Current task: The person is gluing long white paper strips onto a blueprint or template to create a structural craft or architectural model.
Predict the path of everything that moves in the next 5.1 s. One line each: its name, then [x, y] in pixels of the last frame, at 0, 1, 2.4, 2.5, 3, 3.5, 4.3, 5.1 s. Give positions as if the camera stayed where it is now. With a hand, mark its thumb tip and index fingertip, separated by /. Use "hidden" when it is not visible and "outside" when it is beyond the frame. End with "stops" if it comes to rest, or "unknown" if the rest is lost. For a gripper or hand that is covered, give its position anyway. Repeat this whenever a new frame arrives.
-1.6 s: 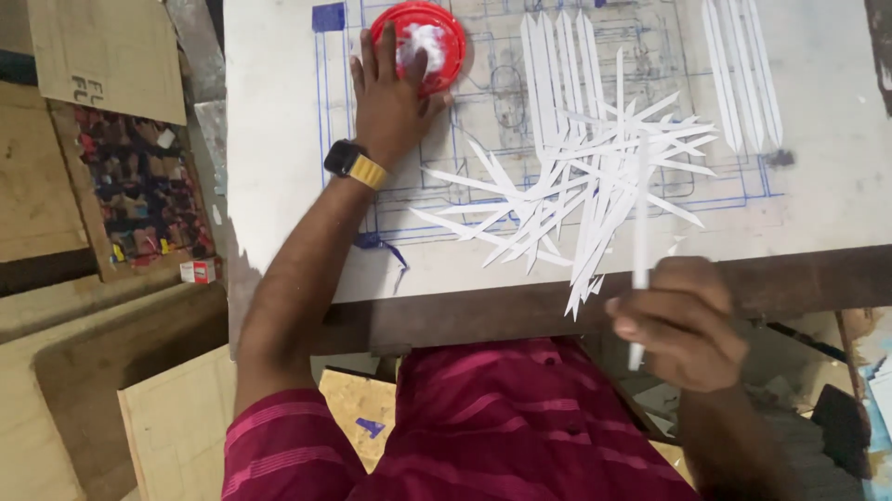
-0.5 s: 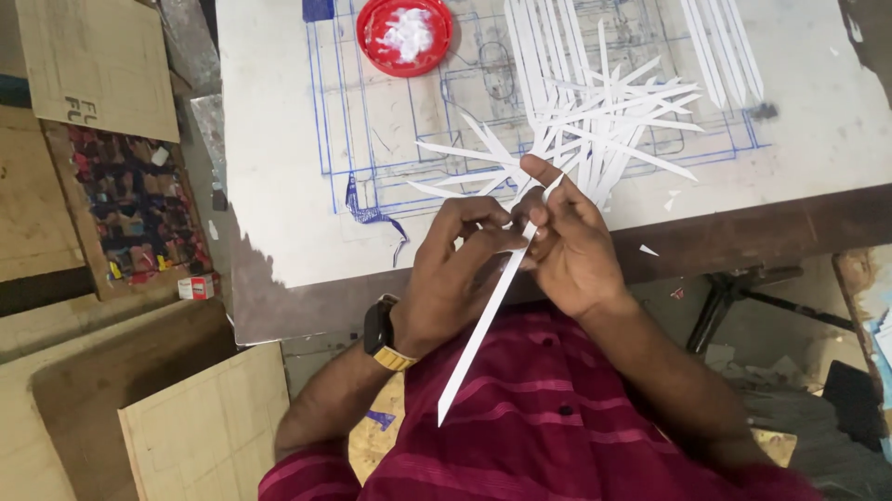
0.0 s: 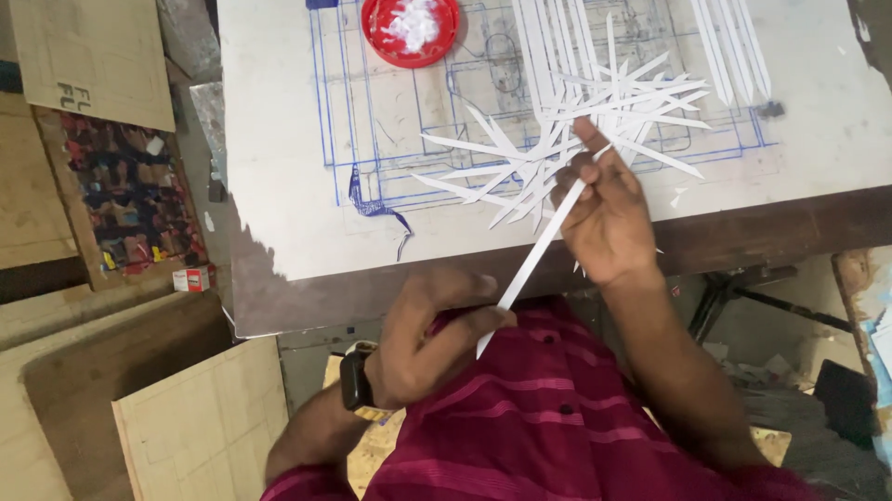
red plastic glue lid: [410, 24] [410, 24] [410, 24] [410, 24] [410, 24] [410, 24] [724, 26] [734, 100]
long white paper strip: [541, 248] [575, 218] [614, 155] [659, 141] [626, 117] [477, 2] [485, 30] [515, 40]
left hand: [508, 323]/[499, 308] [495, 261]/[471, 252] [571, 240]/[563, 226] [549, 213]/[523, 186] [516, 88]/[489, 75] outside outside [514, 1]/[500, 6]
right hand: [606, 167]/[579, 129] [547, 233]/[549, 227] [636, 114]/[634, 110] [643, 105]/[648, 98] [582, 124]/[585, 121] [533, 57]/outside [697, 65]/outside [565, 116]/[555, 102]

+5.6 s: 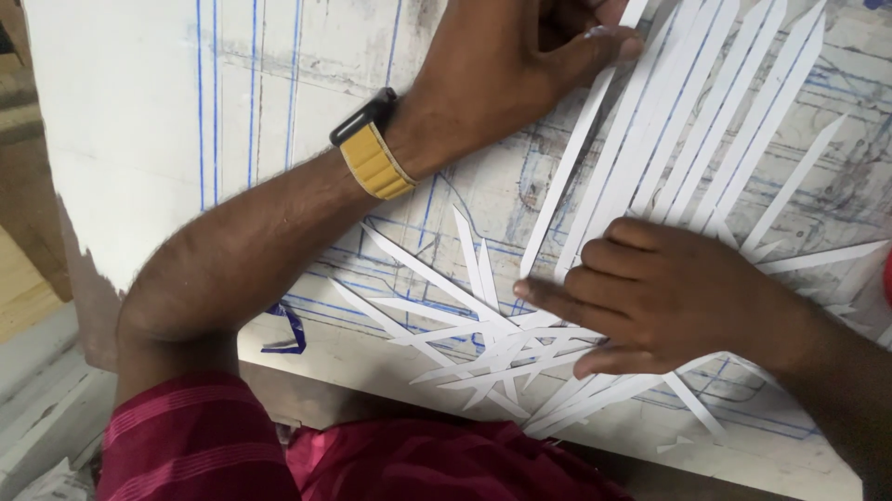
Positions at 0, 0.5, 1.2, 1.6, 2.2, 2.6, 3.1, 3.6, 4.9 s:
long white paper strip: [580, 134] [576, 133] [594, 110] [602, 105] [605, 109] [611, 111] [607, 109] [593, 127] [565, 152]
left hand: [628, 45]/[604, 26] [625, 46]/[600, 25] [618, 57]/outside [623, 65]/outside [617, 62]/outside [591, 8]/outside [557, 2]/outside [580, 142]/outside [564, 170]/outside

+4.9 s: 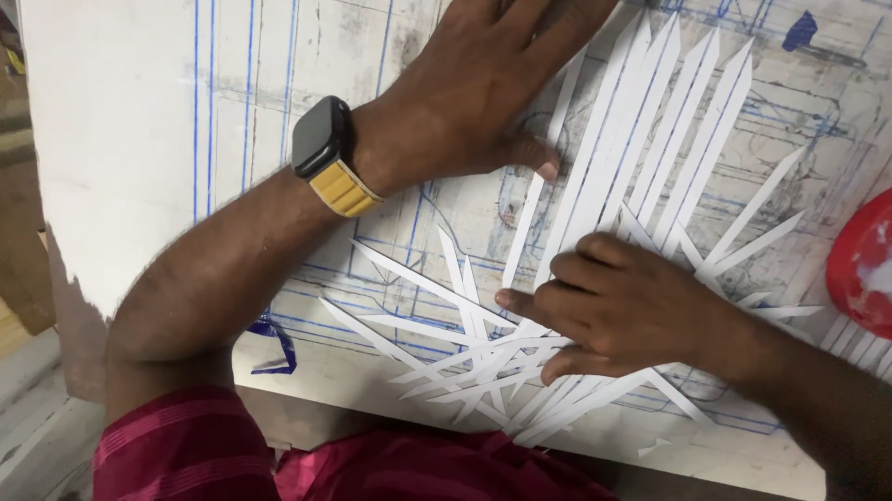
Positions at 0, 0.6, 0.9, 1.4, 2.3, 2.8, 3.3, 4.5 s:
long white paper strip: [545, 160] [614, 141] stops
long white paper strip: [652, 376] [652, 376] [652, 376] [720, 385] outside outside outside outside
left hand: [545, 180]/outside [580, 112]/outside [589, 97]/outside [493, 359]/[535, 271] outside outside outside outside
right hand: [554, 383]/[506, 294] [680, 290]/[678, 271] [790, 359]/[788, 345] [739, 429]/[763, 422] outside outside outside outside

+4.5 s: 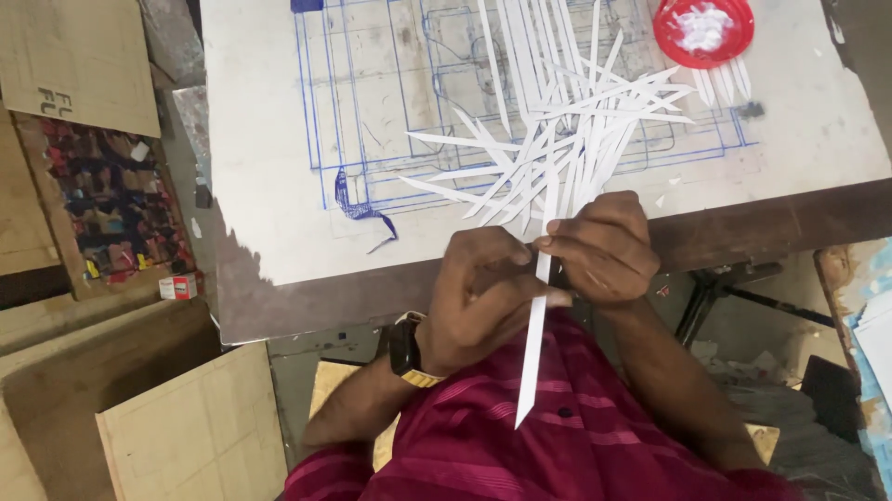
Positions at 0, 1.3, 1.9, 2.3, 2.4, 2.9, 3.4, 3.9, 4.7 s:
long white paper strip: [539, 299] [484, 53] [491, 46] stops
left hand: [561, 302]/[539, 281] outside outside outside outside [485, 12]/outside [480, 11]/outside outside outside
right hand: [534, 238]/[542, 238] [536, 91]/[526, 58] [544, 120]/[501, 95] [546, 120]/[499, 105] stops

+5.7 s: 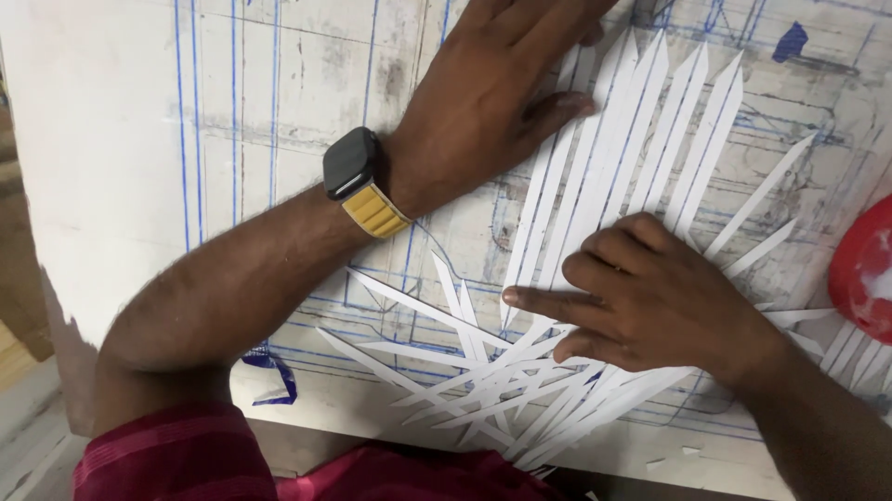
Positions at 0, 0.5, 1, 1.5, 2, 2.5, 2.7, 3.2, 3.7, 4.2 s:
left hand: [584, 106]/outside [584, 108]/outside [578, 90]/[599, 26] [567, 86]/[601, 9] [562, 71]/outside [534, 37]/outside [526, 42]/outside [550, 67]/outside [557, 76]/[572, 18] [558, 75]/[574, 17]
right hand: [557, 357]/[511, 292] [558, 352]/[509, 293] [558, 352]/[511, 283] [556, 351]/[514, 283] [556, 357]/[520, 284] [557, 361]/[527, 280] [557, 361]/[526, 276] [554, 361]/[522, 273] [546, 347]/[521, 263] [550, 359]/[495, 303]

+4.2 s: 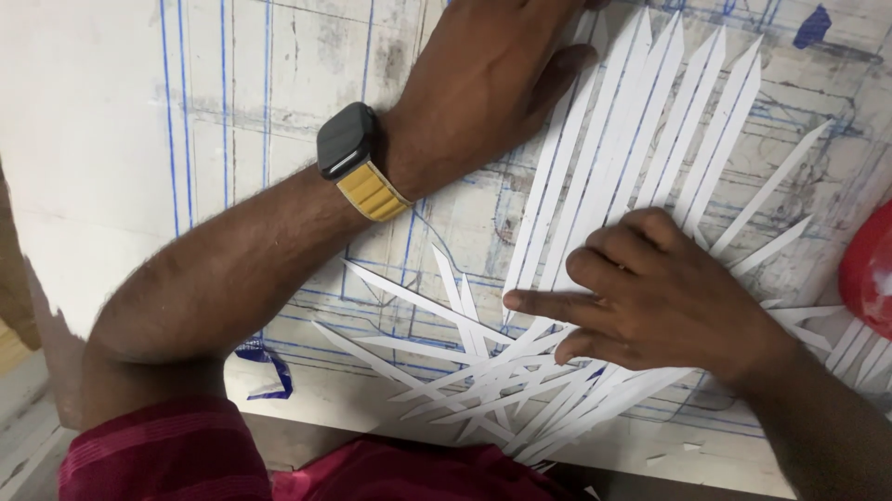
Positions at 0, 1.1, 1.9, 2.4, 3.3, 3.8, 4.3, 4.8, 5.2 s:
long white paper strip: [556, 175] [554, 176] [623, 139] stops
long white paper strip: hidden hidden hidden hidden hidden hidden [649, 476] outside outside
left hand: [575, 58]/outside [524, 38]/outside [539, 19]/outside [583, 31]/outside outside [826, 317]/outside [439, 488]/[481, 473] [395, 483]/[421, 455] outside
right hand: [559, 355]/[503, 298] [568, 401]/[502, 303] [689, 279]/[693, 249] [617, 404]/[599, 394] [616, 393]/[609, 380] [648, 387]/[619, 373] [672, 473]/[655, 498] outside outside

